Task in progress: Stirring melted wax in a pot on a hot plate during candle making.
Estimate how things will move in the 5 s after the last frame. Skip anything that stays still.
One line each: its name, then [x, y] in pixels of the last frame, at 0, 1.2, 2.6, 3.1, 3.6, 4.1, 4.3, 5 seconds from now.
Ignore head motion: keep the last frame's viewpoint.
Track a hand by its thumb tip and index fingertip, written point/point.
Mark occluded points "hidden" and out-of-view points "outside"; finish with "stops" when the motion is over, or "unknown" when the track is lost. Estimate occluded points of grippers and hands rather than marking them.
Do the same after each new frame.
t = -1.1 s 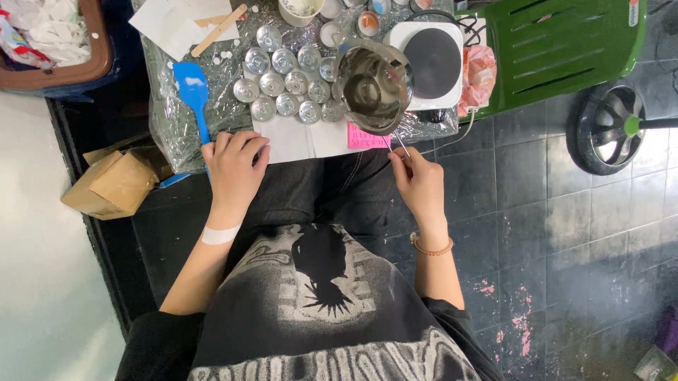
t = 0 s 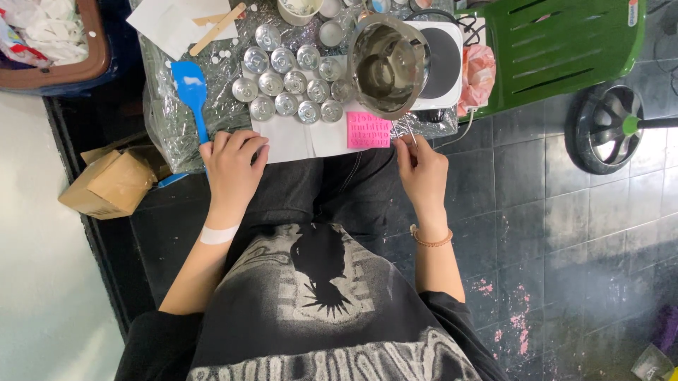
steel melting pot with wire handle: [388, 66] [390, 66] [390, 64] [390, 47] [372, 47] [375, 42] [376, 41] [364, 45]
right hand: [398, 141]/[402, 140] [400, 143]/[406, 141] [403, 141]/[406, 141] [402, 126]/[403, 128] [387, 123]/[392, 123] [389, 121]/[395, 119] [391, 121]/[397, 120] [381, 121]/[388, 123]

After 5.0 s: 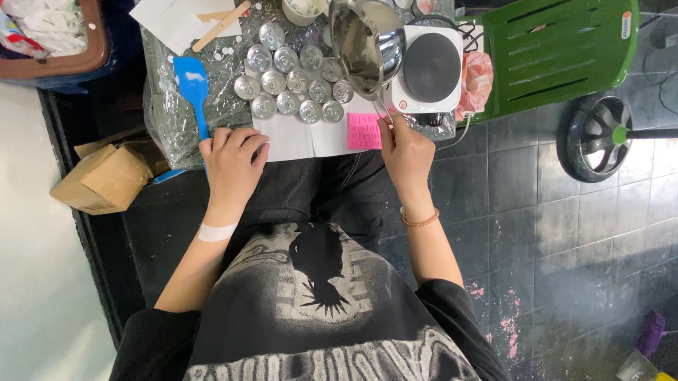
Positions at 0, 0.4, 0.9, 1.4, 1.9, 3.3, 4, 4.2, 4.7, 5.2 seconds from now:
steel melting pot with wire handle: [367, 45] [369, 43] [375, 42] [359, 48] [384, 43] [449, 62] [447, 75] [460, 80] [467, 78] [470, 65]
left hand: [267, 145]/[265, 141] [266, 145]/[265, 142] [266, 146]/[265, 141] [265, 145]/[264, 141] [266, 145]/[265, 141] [265, 144]/[262, 141] [267, 149]/[262, 145] [268, 142]/[263, 139] [277, 142]/[273, 137] [303, 160]/[298, 156]
right hand: [381, 121]/[389, 123] [386, 122]/[394, 119] [389, 121]/[397, 116] [376, 121]/[385, 124] [390, 121]/[392, 124] [488, 125]/[476, 123] [469, 139]/[456, 144] [470, 154]/[480, 144] [502, 146]/[504, 138] [490, 143]/[508, 136]

